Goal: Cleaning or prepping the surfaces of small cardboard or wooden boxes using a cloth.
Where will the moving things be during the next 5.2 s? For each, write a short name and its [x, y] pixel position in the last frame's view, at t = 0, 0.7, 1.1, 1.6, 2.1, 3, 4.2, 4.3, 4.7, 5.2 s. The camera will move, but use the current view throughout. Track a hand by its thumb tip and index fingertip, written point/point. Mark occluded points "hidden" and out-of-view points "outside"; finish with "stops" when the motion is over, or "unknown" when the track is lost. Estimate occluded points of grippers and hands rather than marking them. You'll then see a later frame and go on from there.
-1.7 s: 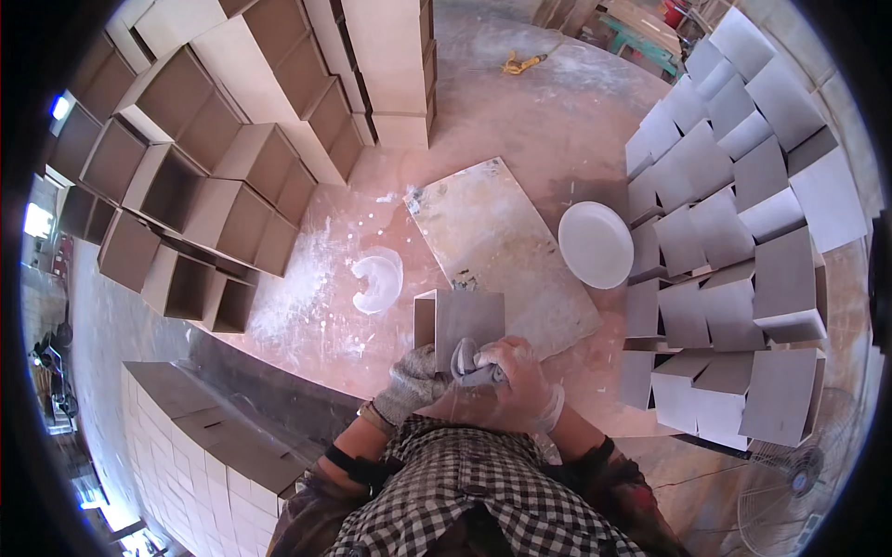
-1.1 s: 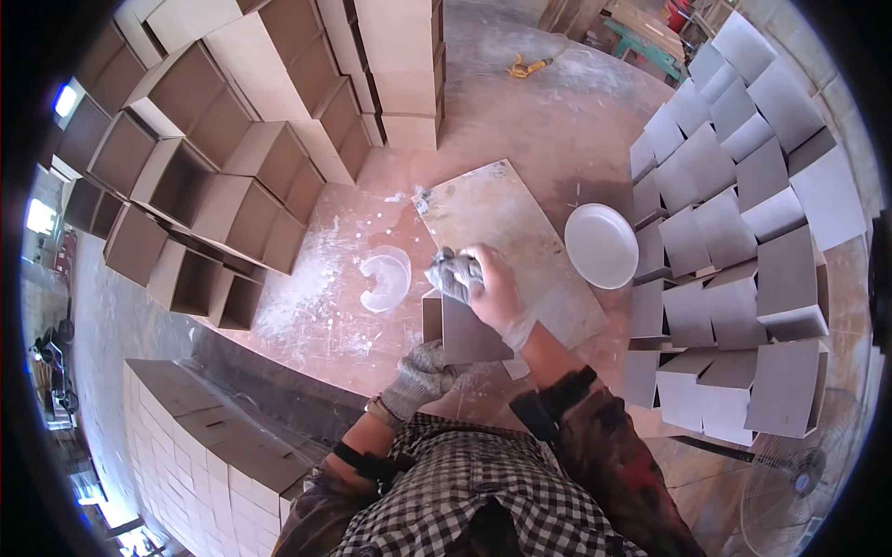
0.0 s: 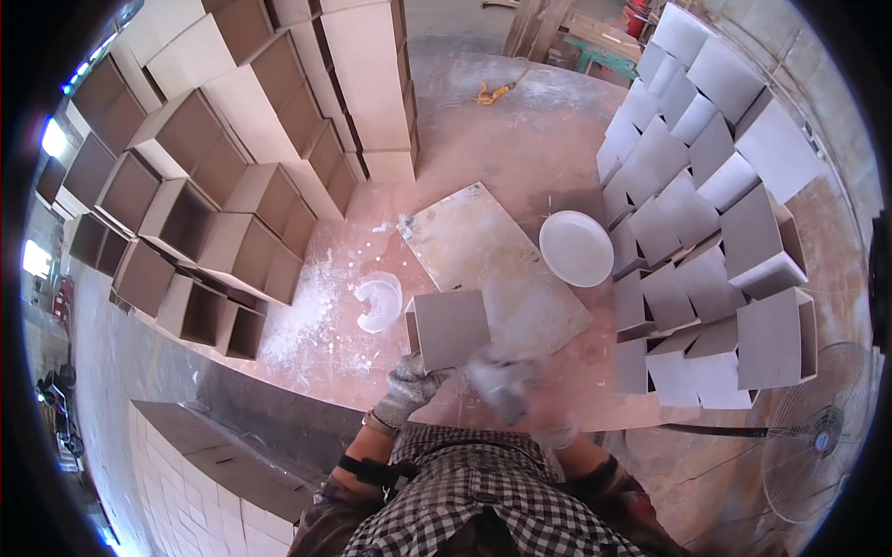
small open-top wooden box: [449, 329] [424, 362] [449, 354] [442, 346] [445, 346] [437, 350] [449, 339] [448, 340] [448, 339] [442, 351]
gray cloth: [502, 384] [526, 416] [488, 373] [465, 335] [487, 341] [443, 332] [437, 376] [439, 386] [438, 372] [475, 382]
left hand: [451, 373]/[450, 355] [430, 379]/[432, 359] [459, 334]/[448, 323] [438, 380]/[434, 340] [438, 382]/[436, 342] [438, 385]/[438, 363] [448, 388]/[452, 364] [448, 388]/[452, 364] [445, 391]/[442, 363] [437, 389]/[436, 369]
right hand: [505, 384]/[501, 363] [539, 412]/[525, 379] [486, 370]/[492, 345] [460, 323]/[466, 319] [479, 325]/[486, 326] [442, 344]/[438, 330] [438, 368]/[438, 351] [440, 379]/[441, 363] [446, 366]/[444, 351] [478, 382]/[474, 366]

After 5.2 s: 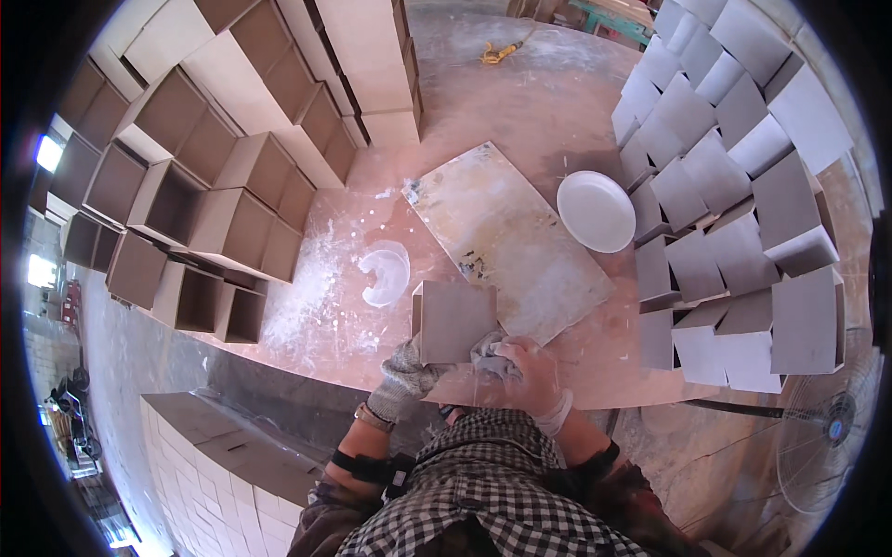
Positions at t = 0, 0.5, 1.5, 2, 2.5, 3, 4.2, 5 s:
small open-top wooden box: [456, 322] [458, 318] [454, 321] [463, 318] [443, 307] [410, 324] [471, 337] [467, 334]
gray cloth: [493, 355] [493, 361] [468, 293] [446, 260] [492, 392] [538, 393] [503, 374] [481, 379]
left hand: [452, 363]/[450, 341] [453, 362]/[451, 339] [456, 365]/[457, 341] [462, 361]/[464, 341] [428, 349]/[431, 334] [401, 381]/[405, 348] [466, 383]/[465, 347] [465, 381]/[466, 354]
right hand: [496, 356]/[492, 338] [493, 354]/[494, 334] [475, 299]/[466, 279] [438, 274]/[440, 253] [488, 387]/[482, 373] [550, 383]/[540, 372] [498, 360]/[511, 347] [488, 357]/[498, 351]

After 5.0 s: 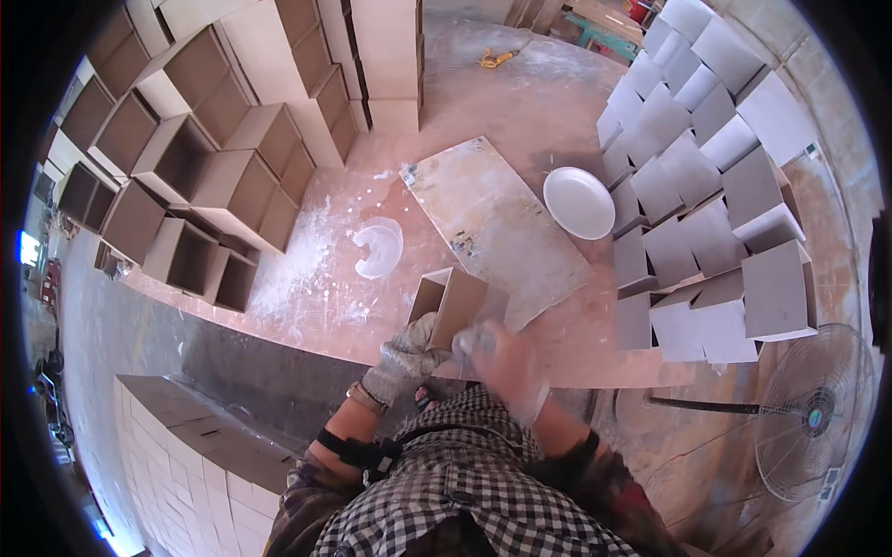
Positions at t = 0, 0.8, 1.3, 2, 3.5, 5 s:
small open-top wooden box: [457, 306] [460, 307] [464, 299] [454, 306] [461, 314] [437, 298]
gray cloth: [471, 348] [465, 354] [463, 336] [462, 314] [492, 297] [491, 359]
left hand: [453, 353]/[455, 326] [457, 358]/[461, 327] [467, 364]/[471, 334] [459, 356]/[456, 327] [456, 355]/[450, 327] [428, 347]/[423, 319]
right hand: [478, 326]/[488, 321] [458, 335]/[476, 329] [455, 317]/[466, 309] [459, 307]/[474, 304] [484, 304]/[493, 286] [481, 356]/[481, 340]

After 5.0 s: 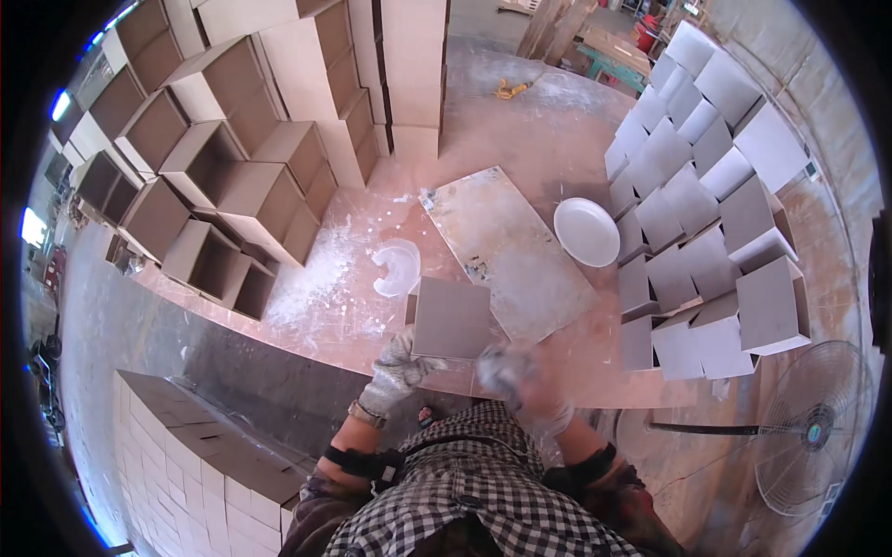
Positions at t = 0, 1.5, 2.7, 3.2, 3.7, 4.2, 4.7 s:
small open-top wooden box: [450, 317] [565, 176] [831, 213] [825, 221] [812, 222] [814, 231] [815, 217]
gray cloth: [502, 375] [592, 380] [621, 374] [620, 382] [613, 382] [601, 381] [592, 369]
left hand: [441, 364]/[437, 337] [530, 262]/[566, 222] [813, 235]/[827, 219] [825, 244]/[830, 213] [814, 257]/[818, 227] [818, 260]/[824, 240] [799, 228]/[810, 218]
right hand: [492, 371]/[492, 357] [601, 373]/[592, 362] [626, 368]/[620, 358] [622, 371]/[619, 362] [613, 373]/[610, 365] [602, 373]/[601, 368] [591, 372]/[593, 365]

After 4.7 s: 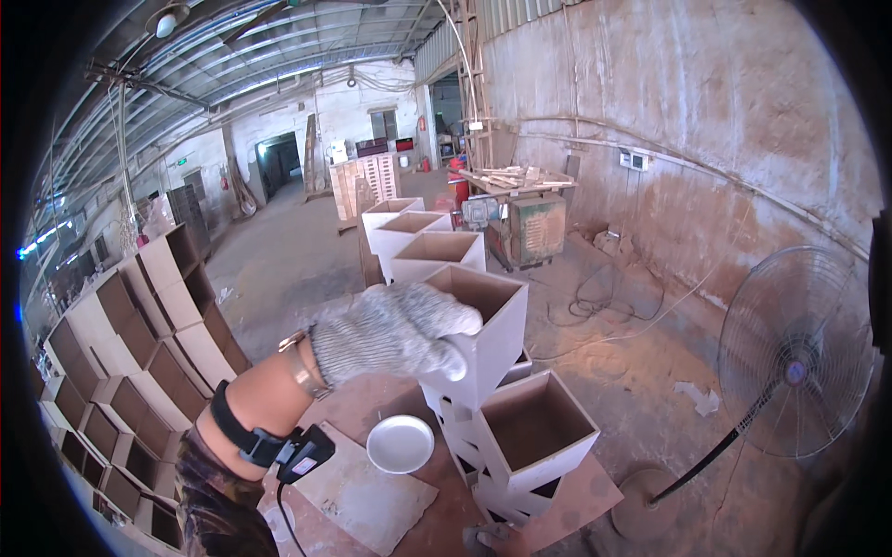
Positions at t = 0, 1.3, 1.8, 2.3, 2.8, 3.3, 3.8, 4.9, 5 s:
small open-top wooden box: [477, 327] [501, 321] [504, 317] [506, 315] [509, 316] [509, 311] [514, 320] stops
left hand: [456, 364]/[476, 333] [472, 361]/[480, 326] [478, 354]/[494, 323] [493, 355]/[501, 317] [497, 356]/[504, 312] [508, 345]/[515, 311] [502, 322]/[500, 278] [403, 445]/[401, 433] [412, 437]/[411, 424]

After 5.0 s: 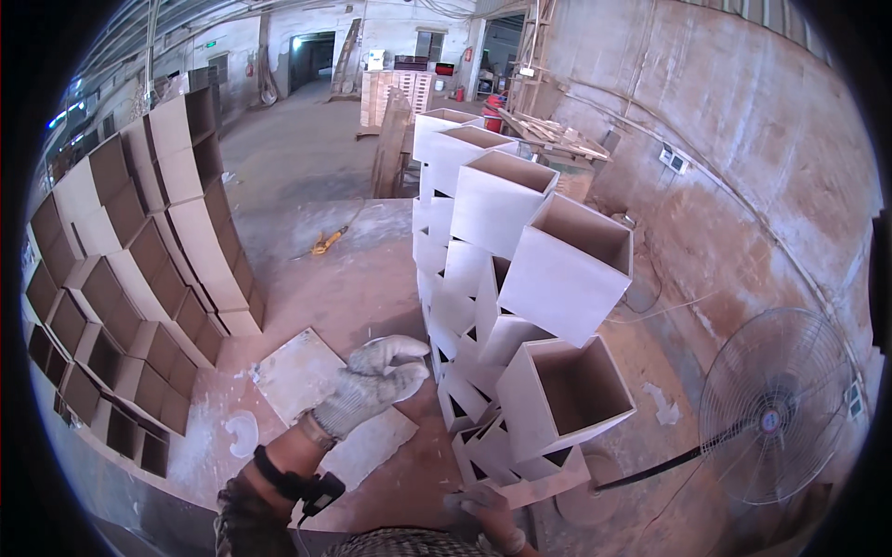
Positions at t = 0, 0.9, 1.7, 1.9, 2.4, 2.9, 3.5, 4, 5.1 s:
gray cloth: [464, 504] [570, 514] hidden hidden hidden hidden hidden hidden [582, 500]
left hand: [422, 371]/[421, 356] [426, 365]/[428, 357] [465, 464]/[460, 454] [467, 463]/[460, 453] [466, 467]/[460, 456] [444, 420]/[438, 412] [453, 414]/[447, 406] [453, 417]/[448, 409] [493, 207]/[503, 171]
right hand: [461, 504]/[457, 491] [591, 503]/[574, 495] [600, 476]/[584, 466] [602, 481]/[587, 472] [604, 484]/[589, 475] [609, 471]/[593, 462] [609, 470]/[593, 463] [608, 470]/[591, 462] [573, 488]/[585, 475]

